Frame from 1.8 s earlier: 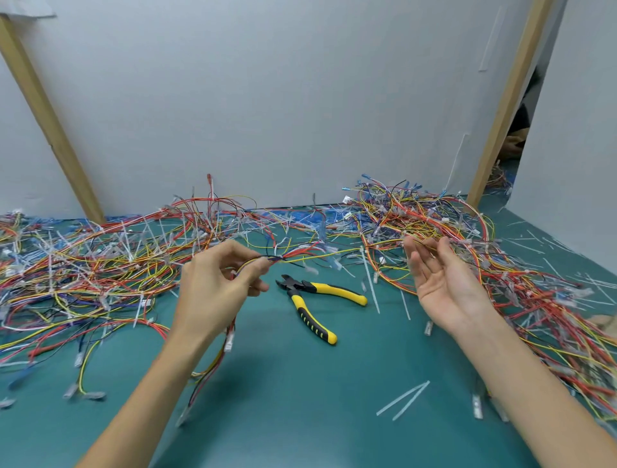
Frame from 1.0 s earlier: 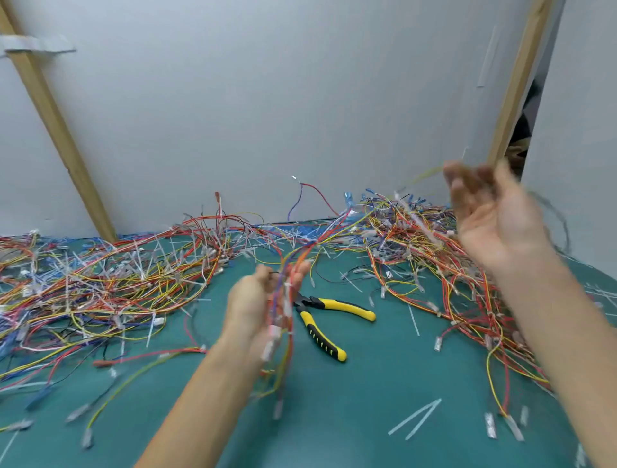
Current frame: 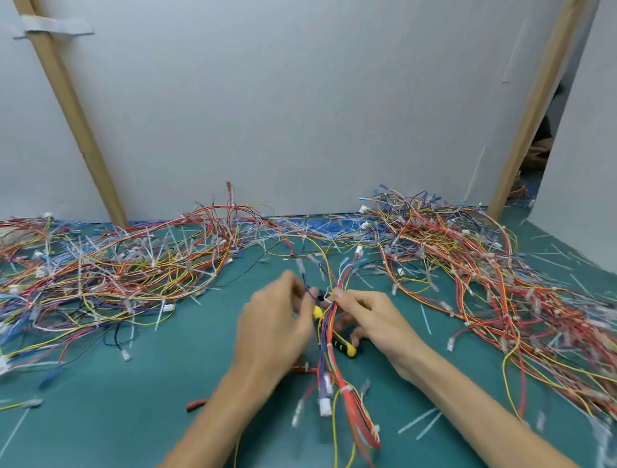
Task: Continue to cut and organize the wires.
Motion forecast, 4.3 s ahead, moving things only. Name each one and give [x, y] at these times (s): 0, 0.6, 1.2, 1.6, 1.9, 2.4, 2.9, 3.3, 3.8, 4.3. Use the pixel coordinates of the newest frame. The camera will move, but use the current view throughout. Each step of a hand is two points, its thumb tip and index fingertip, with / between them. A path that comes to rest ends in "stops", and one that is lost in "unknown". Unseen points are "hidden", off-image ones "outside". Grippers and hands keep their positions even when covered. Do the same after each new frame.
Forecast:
yellow and black wire cutters: [335, 336] [335, 336] [377, 296] [368, 269] [343, 292] [337, 297] [332, 303] [333, 309] [351, 295] [389, 287]
multicolored wire harness: [333, 362] [323, 366] [303, 368] [309, 375] stops
left hand: [311, 289]/[302, 296] [266, 267]/[271, 272] [256, 265]/[256, 278] [280, 285]/[286, 288] [277, 282]/[278, 291] [282, 282]/[279, 288] [282, 287]/[279, 292] [285, 288]/[281, 294] [283, 285]/[288, 281] [280, 282]/[284, 290]
right hand: [333, 289]/[323, 309] [335, 295]/[333, 308] [368, 298]/[390, 305] [367, 277]/[378, 268] [346, 306]/[355, 284] [341, 310]/[349, 282] [336, 316]/[344, 294] [331, 317]/[347, 315] [348, 296]/[357, 314] [382, 289]/[409, 281]

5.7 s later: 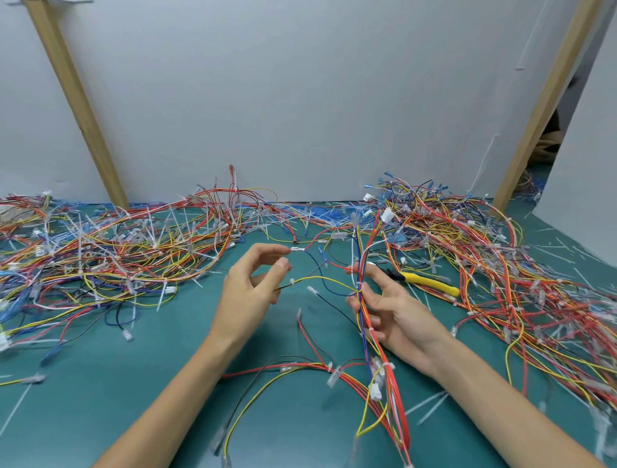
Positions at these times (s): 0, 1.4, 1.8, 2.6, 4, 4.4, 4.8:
multicolored wire harness: [376, 347] [389, 331] [350, 322] [336, 297] [321, 295] [310, 296] [320, 297]
left hand: [283, 261]/[289, 257] [256, 253]/[270, 247] [250, 236]/[254, 230] [333, 301]/[342, 298] [313, 291]/[328, 300] [310, 277]/[326, 285] [323, 281]/[336, 296]
right hand: [356, 287]/[345, 271] [388, 271]/[380, 261] [383, 270]/[381, 267] [401, 253]/[395, 254] [364, 286]/[358, 256] [362, 294]/[364, 253] [403, 268]/[394, 263]

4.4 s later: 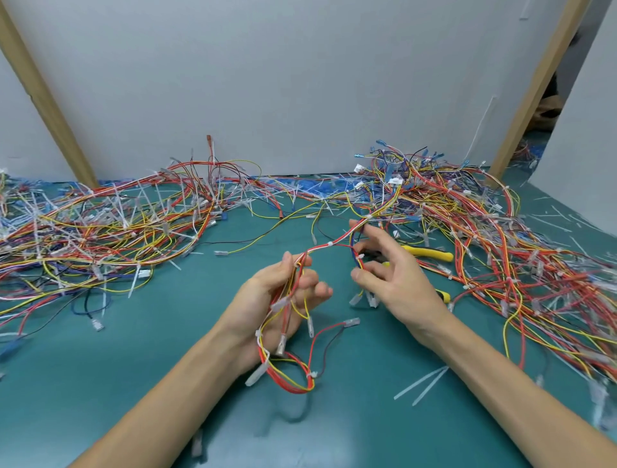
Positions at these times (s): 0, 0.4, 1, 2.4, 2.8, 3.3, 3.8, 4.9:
multicolored wire harness: [297, 275] [307, 276] [301, 278] [315, 233] [304, 231] [333, 234] [354, 236] [360, 206]
left hand: [296, 255]/[314, 263] [310, 259]/[324, 275] [306, 258]/[322, 269] [313, 255]/[327, 256] [309, 257]/[313, 256] [331, 275]/[362, 266] [352, 296]/[374, 303] [293, 261]/[317, 266]
right hand: [353, 271]/[355, 226] [396, 242]/[386, 237] [347, 249]/[331, 278] [341, 153]/[329, 165] [318, 170]/[320, 164] [342, 156]/[346, 138] [381, 135]/[382, 121] [425, 132]/[429, 102]

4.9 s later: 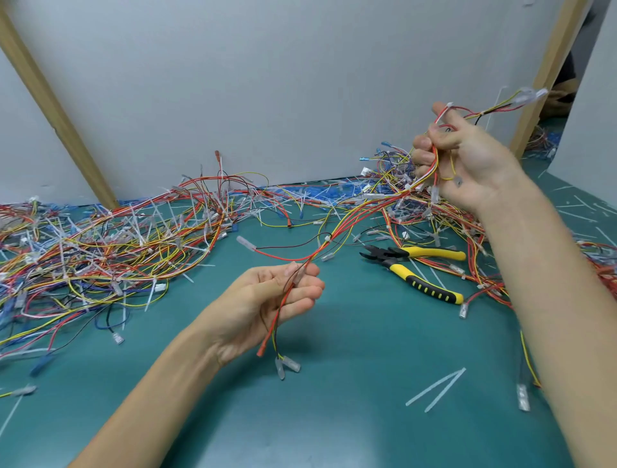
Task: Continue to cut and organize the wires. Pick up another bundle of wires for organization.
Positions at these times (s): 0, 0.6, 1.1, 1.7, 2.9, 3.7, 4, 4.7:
multicolored wire harness: [362, 210] [403, 227] [479, 215] [492, 242] hidden hidden hidden hidden
multicolored wire harness: hidden hidden hidden hidden [146, 224] [146, 224] [159, 233] [149, 169]
tangled heap of wires with long zip ties: [113, 255] [113, 255] [113, 255] [113, 255] [113, 255] [113, 255] [113, 255] [143, 214]
left hand: [297, 269]/[320, 273] [340, 304]/[350, 321] [408, 377]/[461, 365] [383, 359]/[422, 342] [186, 217]/[173, 190] [171, 216]/[175, 197] [188, 242]/[186, 243] [162, 130]/[158, 128]
right hand: [424, 132]/[427, 101] [419, 119]/[425, 83] [434, 85]/[414, 49] [446, 203]/[454, 182] [321, 306]/[309, 283] stops

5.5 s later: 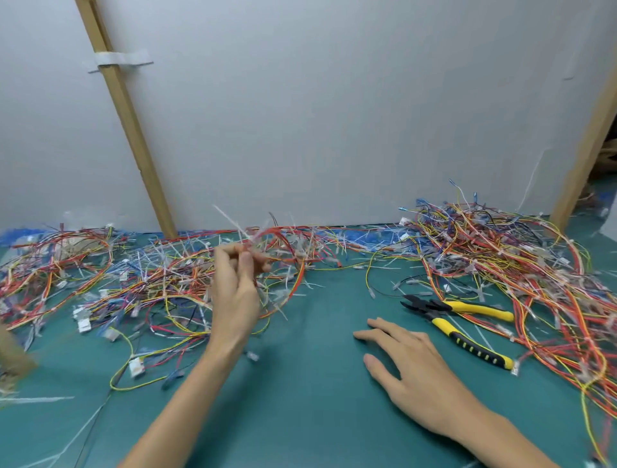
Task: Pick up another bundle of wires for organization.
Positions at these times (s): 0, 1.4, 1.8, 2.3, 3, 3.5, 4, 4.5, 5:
multicolored wire harness: [246, 259] [294, 285] [313, 301] [296, 324] [273, 278] [301, 253] [310, 266] [320, 278] [380, 258]
tangled heap of wires with long zip ties: [193, 285] [192, 290] [202, 290] [195, 299] [203, 289] [227, 268] [233, 272] [242, 274] [286, 281]
left hand: [245, 251]/[252, 252] [275, 303]/[261, 266] [280, 319]/[265, 263] [249, 277]/[241, 268] [295, 318]/[293, 293] [238, 293]/[240, 302] [258, 294]/[247, 312] [265, 304]/[269, 279] [304, 291]/[293, 297]
right hand: [364, 354]/[351, 333] [382, 241]/[374, 246] [420, 269]/[411, 272] [387, 290]/[412, 320] [294, 264]/[297, 261] [331, 239]/[333, 242] [340, 253]/[342, 259] [338, 269]/[342, 273] [412, 236]/[416, 238]

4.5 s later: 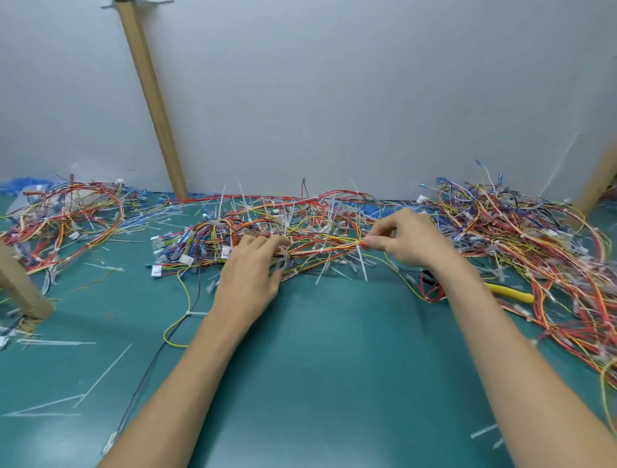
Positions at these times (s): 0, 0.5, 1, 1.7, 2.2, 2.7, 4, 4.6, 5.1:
multicolored wire harness: [347, 244] [411, 228] [363, 257] [368, 260] [356, 276] [368, 284] [414, 265] [437, 265] [438, 271]
tangled heap of wires with long zip ties: [262, 236] [311, 245] [310, 239] [310, 242] [308, 237] [307, 238] [300, 245] [288, 241] [282, 247]
left hand: [283, 269]/[288, 244] [325, 258]/[315, 263] [327, 268]/[326, 262] [326, 260]/[325, 235] [312, 272]/[310, 231] [291, 246]/[293, 229] [271, 256]/[266, 258] [236, 235]/[236, 238] [305, 276]/[315, 255]
right hand: [360, 239]/[364, 243] [441, 209]/[445, 212] [368, 242]/[357, 240] [378, 262]/[379, 262] [352, 278]/[352, 273] [379, 288]/[369, 288] [434, 263]/[421, 259] [461, 258]/[466, 250] [456, 269]/[438, 253]

